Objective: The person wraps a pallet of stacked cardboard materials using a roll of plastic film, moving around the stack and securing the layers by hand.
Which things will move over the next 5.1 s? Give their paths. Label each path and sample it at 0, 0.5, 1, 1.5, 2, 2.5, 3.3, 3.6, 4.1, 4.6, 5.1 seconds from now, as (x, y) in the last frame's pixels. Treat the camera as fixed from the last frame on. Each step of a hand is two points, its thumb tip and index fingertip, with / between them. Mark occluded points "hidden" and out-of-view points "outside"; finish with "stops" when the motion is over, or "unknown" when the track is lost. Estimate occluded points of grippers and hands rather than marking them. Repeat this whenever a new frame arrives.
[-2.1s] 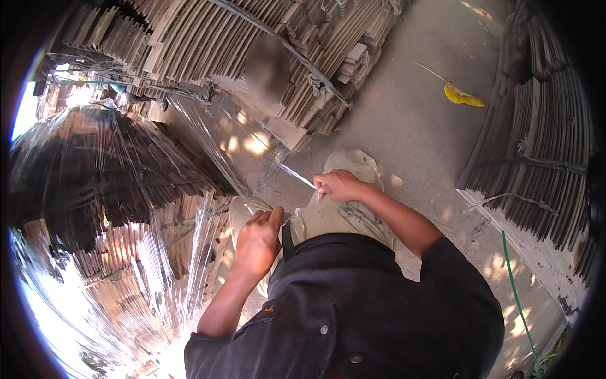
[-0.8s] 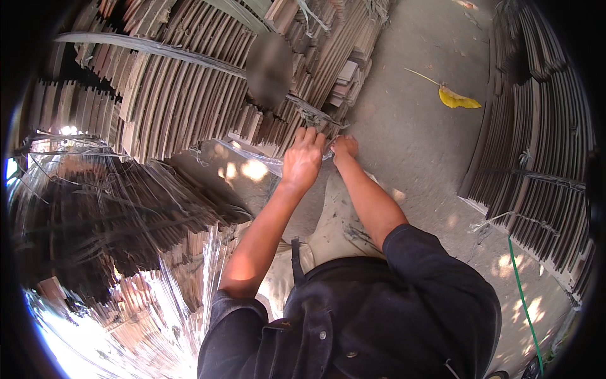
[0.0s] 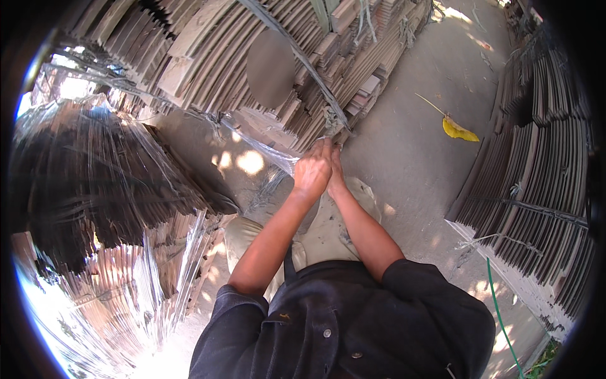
clear plastic film end: (284, 161) (303, 162) (313, 158) (307, 154) (306, 156) (303, 156) (297, 158) stops
left hand: (330, 154)/(330, 136) (347, 158)/(341, 134) (320, 183)/(301, 179) (322, 152)/(287, 161) (323, 151)/(288, 160) (324, 149)/(288, 156) (324, 149)/(288, 156) (320, 151)/(289, 156) (315, 151)/(290, 156) (317, 151)/(290, 156) (309, 155)/(291, 160)
right hand: (329, 147)/(328, 143) (334, 140)/(339, 140) (335, 133)/(358, 131) (339, 130)/(366, 124) (336, 131)/(360, 127) (338, 152)/(336, 136) (330, 162)/(320, 147) (335, 161)/(320, 147) (336, 168)/(317, 150) stops

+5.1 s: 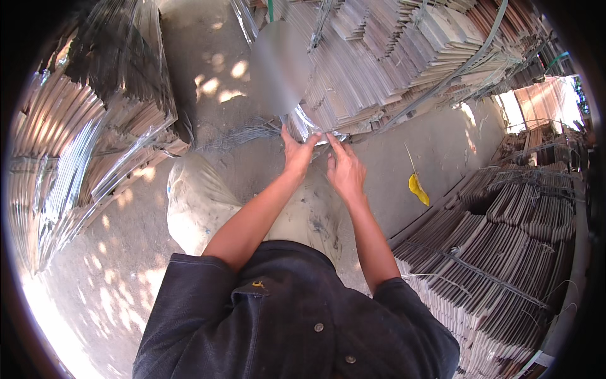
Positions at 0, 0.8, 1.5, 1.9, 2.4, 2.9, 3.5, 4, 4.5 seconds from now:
clear plastic film end: (309, 128) (320, 143) (319, 139) (322, 144) (317, 139) (315, 128) (315, 140) (319, 145) (317, 132)
left hand: (315, 133)/(286, 127) (309, 144)/(315, 139) (300, 142)/(320, 138) (299, 144)/(316, 140) (278, 151)/(280, 150) (314, 150)/(321, 133) (307, 145)/(316, 130) (311, 148)/(320, 134) (257, 167)/(263, 163)
right hand: (334, 157)/(332, 134) (341, 155)/(336, 133) (341, 155)/(338, 133) (341, 156)/(337, 135) (355, 168)/(357, 153) (351, 224)/(356, 217) (322, 269)/(326, 265) (338, 293)/(341, 296) (346, 239)/(365, 224)

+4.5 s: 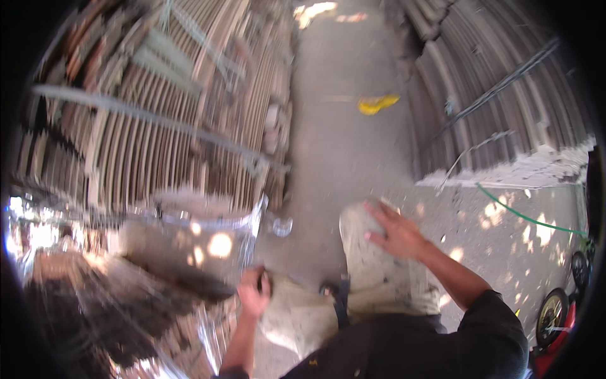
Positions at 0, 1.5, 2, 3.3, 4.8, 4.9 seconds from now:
left hand: (265, 275)/(265, 268) (372, 333)/(360, 306) (429, 162)/(397, 149) (340, 262)/(331, 229) (256, 324)/(270, 294) (265, 310)/(277, 282)
right hand: (371, 235)/(371, 205) (393, 289)/(393, 275) (414, 186)/(410, 184) (402, 230)/(404, 228) (351, 161)/(351, 156) (355, 147)/(354, 143)

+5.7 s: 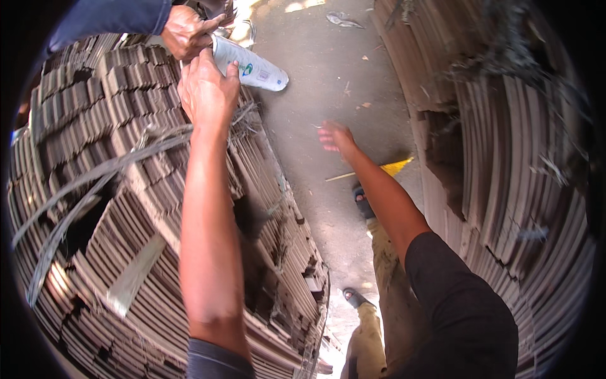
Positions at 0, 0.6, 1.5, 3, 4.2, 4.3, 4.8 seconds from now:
roll of plastic film: (248, 68) (247, 86) (306, 243) (317, 335) (306, 341) (304, 341) (302, 349)
left hand: (225, 62)/(208, 55) (220, 69)/(203, 70) (314, 262)/(299, 268) (321, 346)/(317, 349) (303, 350)/(295, 351) (299, 349)/(292, 351) (296, 346)/(290, 350)
right hand: (324, 124)/(323, 124) (289, 91)/(286, 96) (341, 192)/(335, 195) (325, 281)/(323, 278) (315, 290)/(313, 284) (310, 290)/(309, 282) (295, 320)/(294, 310)

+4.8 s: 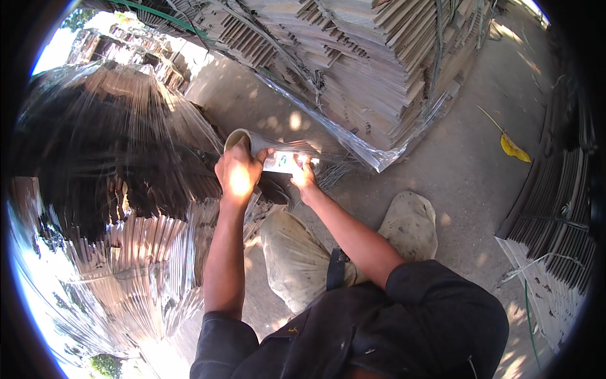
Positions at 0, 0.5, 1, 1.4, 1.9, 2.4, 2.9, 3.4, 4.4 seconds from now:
roll of plastic film: (273, 158) (276, 152) (279, 155) (269, 141) (272, 133) (254, 118) (247, 117) (245, 115) (237, 108)
left hand: (269, 149)/(249, 147) (265, 161)/(258, 145) (271, 135)/(259, 124) (274, 129)/(270, 120) (283, 164)/(272, 158) (283, 130)/(250, 117) (276, 126)/(239, 125) (282, 130)/(263, 117) (240, 112)/(256, 101)
right hand: (292, 154)/(300, 154) (297, 148)/(310, 151) (277, 141)/(258, 125) (254, 106)/(249, 97) (244, 101)/(236, 99) (232, 95)/(223, 93) (229, 91)/(226, 87) (223, 89)/(219, 89) (204, 93)/(200, 86)

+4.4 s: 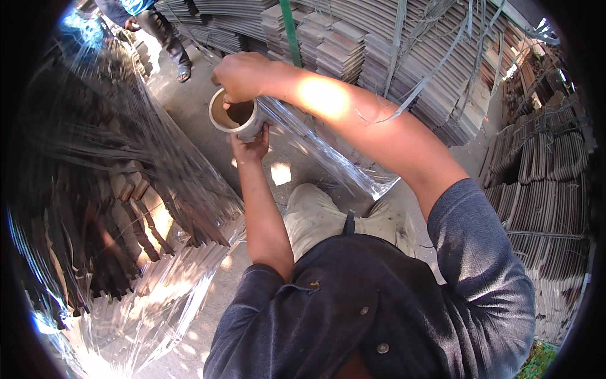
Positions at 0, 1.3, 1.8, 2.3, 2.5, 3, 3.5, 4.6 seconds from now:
roll of plastic film: (241, 120) (237, 92) (233, 100) (212, 88) (205, 83) (209, 72) (207, 74) (217, 102)
left hand: (231, 124)/(248, 117) (216, 107)/(241, 93) (214, 103)/(243, 96) (202, 102)/(226, 96) (202, 108)/(223, 105) (230, 120)/(241, 115) (222, 122)/(233, 116) (272, 130)/(259, 128)
right hand: (231, 97)/(225, 87) (238, 67)/(225, 67) (232, 88)/(229, 79) (214, 70)/(216, 67) (197, 71)/(195, 63) (195, 48)/(196, 43) (203, 40)/(202, 35) (296, 178)/(288, 176)

